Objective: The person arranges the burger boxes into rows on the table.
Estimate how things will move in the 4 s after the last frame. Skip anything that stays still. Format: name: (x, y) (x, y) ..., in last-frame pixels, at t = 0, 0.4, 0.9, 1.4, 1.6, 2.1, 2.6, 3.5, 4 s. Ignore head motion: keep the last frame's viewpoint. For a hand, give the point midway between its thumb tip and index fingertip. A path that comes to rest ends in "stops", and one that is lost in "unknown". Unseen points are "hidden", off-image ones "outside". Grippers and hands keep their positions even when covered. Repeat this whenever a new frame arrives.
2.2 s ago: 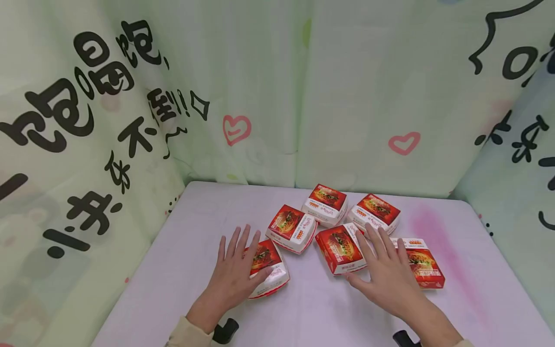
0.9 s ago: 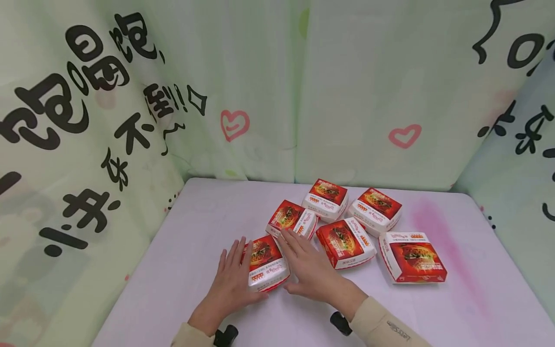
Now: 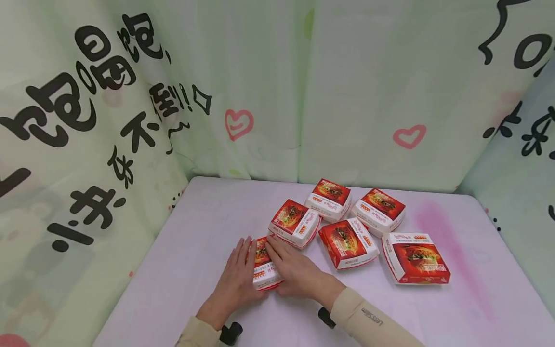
red and white burger box: (265, 263) (263, 264) (264, 266) (277, 271) (282, 272) (289, 272) (292, 277) (292, 286) (293, 287)
left hand: (270, 264) (269, 263) (270, 265) (282, 271) (287, 271) (293, 269) (297, 276) (299, 286) (299, 286)
right hand: (277, 265) (276, 263) (276, 265) (288, 270) (292, 271) (298, 270) (302, 278) (302, 287) (303, 287)

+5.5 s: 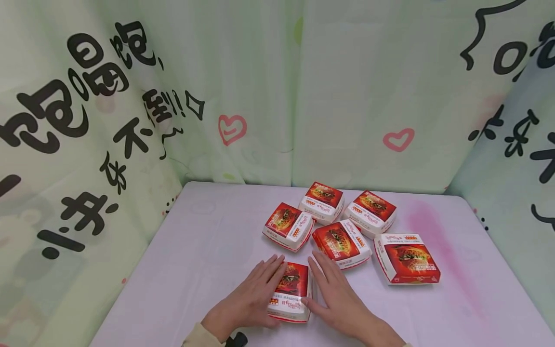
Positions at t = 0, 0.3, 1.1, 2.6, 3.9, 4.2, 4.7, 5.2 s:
left hand: (295, 290) (302, 279) (323, 254) (348, 242) (340, 240) (344, 242) stops
right hand: (311, 275) (317, 267) (345, 255) (348, 250) (348, 250) (350, 250) (350, 250) (353, 253)

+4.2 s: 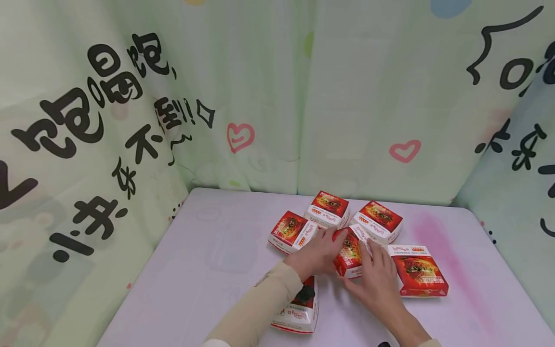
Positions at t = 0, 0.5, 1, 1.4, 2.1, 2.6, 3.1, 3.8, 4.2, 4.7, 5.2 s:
red and white burger box: (349, 252) (349, 250) (350, 250) (348, 254) (352, 270) (351, 274) (351, 275) (351, 272) (351, 270) (353, 270) (354, 277)
left hand: (350, 251) (351, 251) (352, 251) (351, 254) (351, 267) (349, 271) (349, 274) (349, 271) (344, 264) (358, 275) (355, 278)
right hand: (356, 259) (356, 259) (360, 263) (363, 266) (362, 271) (361, 275) (358, 275) (364, 284) (366, 281) (366, 282) (361, 286)

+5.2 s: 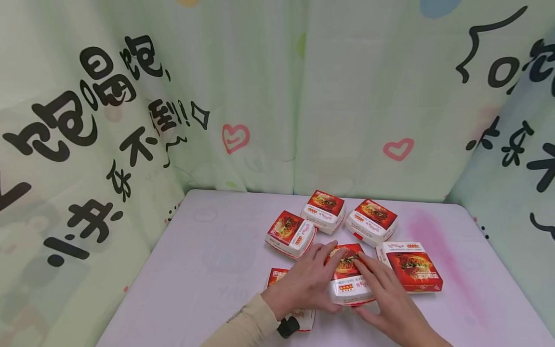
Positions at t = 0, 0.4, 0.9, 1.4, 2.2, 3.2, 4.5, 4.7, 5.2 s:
red and white burger box: (349, 275) (349, 281) (350, 284) (352, 290) (350, 302) (347, 303) (346, 307) stops
left hand: (351, 275) (351, 281) (352, 284) (354, 290) (355, 303) unknown
right hand: (357, 283) (355, 284) (355, 284) (355, 291) (352, 302) (348, 303) (350, 302) (358, 296) (383, 281)

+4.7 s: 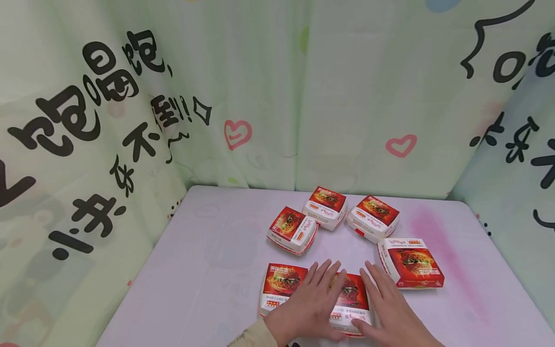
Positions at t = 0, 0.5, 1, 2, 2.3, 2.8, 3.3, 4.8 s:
red and white burger box: (411, 263) (411, 263) (411, 263) (409, 262) (410, 261) (410, 260) (408, 259) (385, 257)
right hand: (359, 292) (384, 277) (403, 269) (411, 266) (411, 268) (411, 266) (413, 266) (394, 261)

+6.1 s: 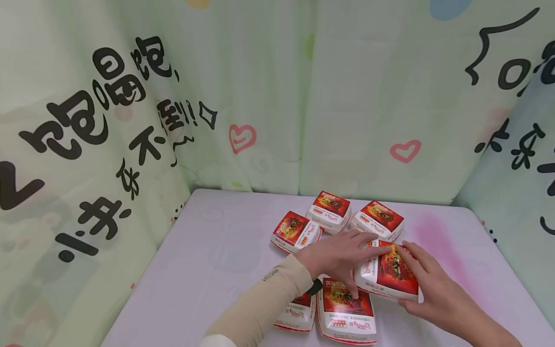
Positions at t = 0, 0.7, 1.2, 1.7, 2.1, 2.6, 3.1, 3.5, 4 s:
left hand: (381, 272) (379, 262) (376, 261) (377, 258) (381, 265) (383, 264) (384, 265) (389, 270) (390, 271)
right hand: (399, 271) (401, 271) (410, 267) (409, 266) (408, 263) (406, 259) (389, 275) (392, 274) (397, 274)

